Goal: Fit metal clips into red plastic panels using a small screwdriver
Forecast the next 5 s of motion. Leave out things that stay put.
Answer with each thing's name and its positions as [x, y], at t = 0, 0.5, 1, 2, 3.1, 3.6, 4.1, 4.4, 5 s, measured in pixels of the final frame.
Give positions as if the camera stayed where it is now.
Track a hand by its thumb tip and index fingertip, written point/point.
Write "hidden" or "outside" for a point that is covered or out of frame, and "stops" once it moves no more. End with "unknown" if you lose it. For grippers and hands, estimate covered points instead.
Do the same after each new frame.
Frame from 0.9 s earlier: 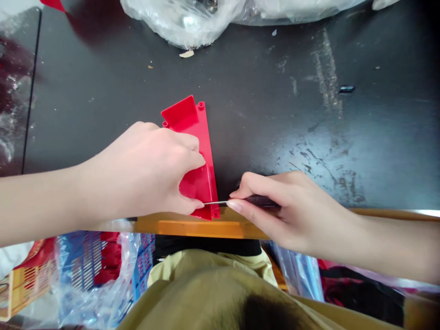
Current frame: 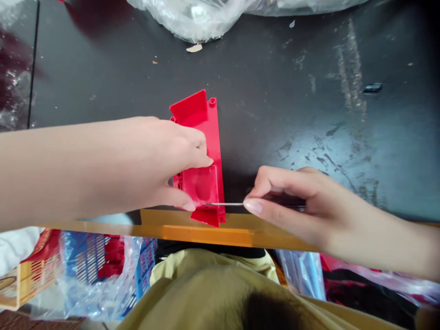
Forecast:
small black-handled screwdriver: [261, 204] [252, 206] [250, 206] [250, 201] [247, 200] [248, 200] [247, 198] stops
left hand: [189, 196]/[191, 178] [197, 193]/[193, 172] [201, 197]/[187, 177] [206, 187]/[189, 176] [197, 180]/[203, 169] [203, 197]/[200, 166] [200, 193]/[197, 163] [203, 194]/[196, 160] [197, 192]/[204, 165]
right hand: [243, 203]/[266, 218] [238, 208]/[250, 215] [237, 206]/[250, 213] [237, 199]/[254, 211] [240, 198]/[252, 211] [235, 199]/[246, 206] [236, 194]/[252, 208] [235, 195]/[256, 208] [233, 201]/[231, 203]

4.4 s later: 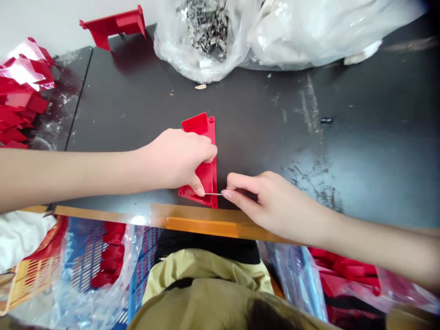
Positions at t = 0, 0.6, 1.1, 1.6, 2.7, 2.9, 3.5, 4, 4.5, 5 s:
red plastic panel: [200, 161] [196, 165] [197, 164] [197, 166] [190, 169] stops
small black-handled screwdriver: [235, 194] [233, 193] [234, 196] [235, 196] [230, 195] stops
left hand: [201, 193]/[198, 166] [197, 188]/[204, 170] [200, 192]/[208, 171] [204, 196]/[208, 171] [191, 184]/[203, 170] [192, 187]/[201, 171] [201, 199]/[204, 174] [205, 199]/[203, 174] [207, 197]/[203, 175] [203, 197]/[203, 174]
right hand: [226, 193]/[241, 204] [223, 195]/[223, 200] [223, 196]/[227, 203] [224, 195]/[232, 206] [217, 197]/[232, 206] [211, 198]/[225, 205] [213, 197]/[232, 207] [215, 194]/[239, 204] stops

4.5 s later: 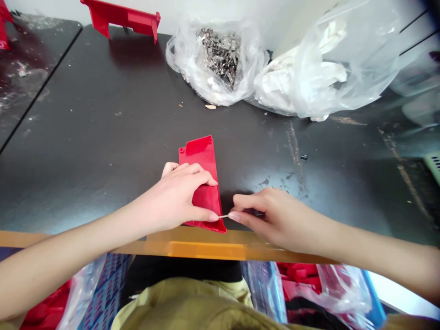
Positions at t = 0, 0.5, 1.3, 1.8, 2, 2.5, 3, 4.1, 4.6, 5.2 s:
small black-handled screwdriver: [244, 213] [242, 215] [239, 210] [239, 212] [239, 213] [239, 213] [238, 211] [240, 211] [241, 216] [239, 220]
left hand: [220, 217]/[212, 192] [218, 217]/[213, 192] [204, 202]/[214, 191] [215, 217]/[213, 192] [217, 218]/[214, 192] [217, 219]/[211, 192] [210, 207]/[211, 195] [218, 217]/[211, 194] [218, 219]/[212, 192] [210, 207]/[213, 193]
right hand: [230, 214]/[252, 223] [229, 214]/[251, 224] [229, 210]/[247, 220] [228, 214]/[253, 220] [227, 214]/[250, 221] [226, 214]/[247, 222] [226, 216]/[241, 223] [227, 213]/[251, 219] [227, 217]/[251, 227] [228, 220]/[251, 232]

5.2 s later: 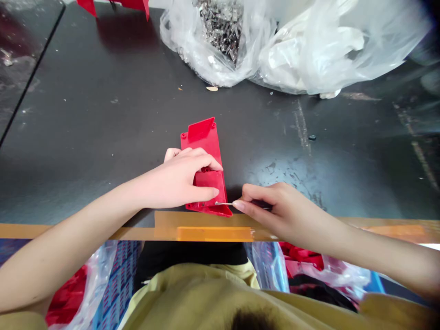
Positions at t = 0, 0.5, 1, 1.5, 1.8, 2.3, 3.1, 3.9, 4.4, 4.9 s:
small black-handled screwdriver: [247, 204] [248, 198] [248, 201] [247, 199] [244, 201] [235, 200] [235, 201] [238, 199] [240, 202] [240, 203]
left hand: [216, 192]/[218, 179] [224, 200]/[217, 179] [226, 202]/[216, 179] [222, 197]/[216, 176] [203, 185]/[210, 162] [206, 209]/[204, 171] [203, 208]/[202, 169] [204, 204]/[205, 171] [204, 198]/[208, 175] [191, 197]/[206, 169]
right hand: [235, 203]/[259, 214] [234, 198]/[257, 206] [237, 200]/[257, 208] [234, 198]/[254, 207] [233, 202]/[244, 210] [224, 201]/[234, 207] [225, 200]/[239, 209] [228, 203]/[230, 208] [228, 202]/[239, 218] [232, 203]/[242, 216]

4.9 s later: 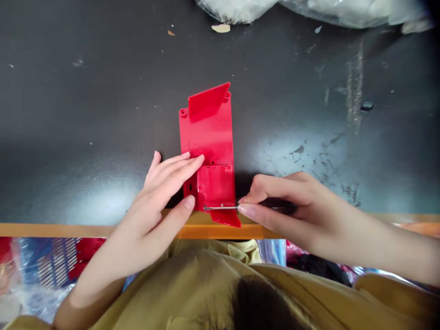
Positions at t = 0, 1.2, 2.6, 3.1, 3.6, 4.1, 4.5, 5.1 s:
small black-handled screwdriver: [252, 206] [245, 184] [247, 190] [245, 189] [248, 192] [250, 196] stops
left hand: [190, 197]/[208, 161] [200, 200]/[209, 165] [203, 205]/[215, 160] [204, 198]/[212, 164] [190, 194]/[209, 158] [191, 199]/[209, 158] stops
right hand: [242, 208]/[254, 223] [230, 191]/[245, 192] [231, 195]/[253, 201] [230, 192]/[257, 201] [231, 192]/[257, 201] [235, 207]/[245, 210] [235, 202]/[247, 206] [233, 202]/[249, 205]

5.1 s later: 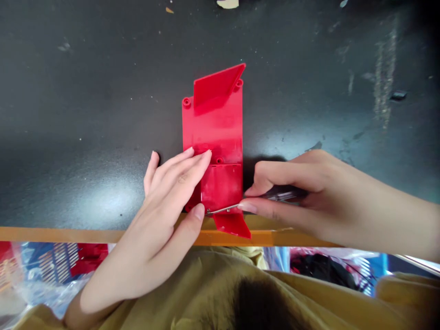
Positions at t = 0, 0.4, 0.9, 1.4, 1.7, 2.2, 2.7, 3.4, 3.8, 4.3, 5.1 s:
small black-handled screwdriver: [259, 200] [258, 198] [261, 200] [257, 201] [258, 200] [259, 198] [260, 203] [260, 202] [260, 201] [267, 206] [300, 165]
left hand: [195, 201]/[214, 156] [196, 203]/[214, 155] [202, 208]/[216, 157] [197, 208]/[220, 159] [190, 205]/[221, 154] [204, 208]/[217, 154] [206, 205]/[219, 156] [198, 205]/[220, 154] [202, 202]/[219, 152] [201, 203]/[223, 154] [212, 194]/[214, 154]
right hand: [241, 207]/[258, 210] [241, 204]/[256, 210] [242, 204]/[262, 215] [242, 203]/[264, 217] [241, 206]/[263, 216] [242, 202]/[266, 214] [244, 203]/[276, 219] [247, 204]/[278, 219] [250, 199]/[280, 218] [254, 204]/[288, 224] [296, 170]/[300, 166]

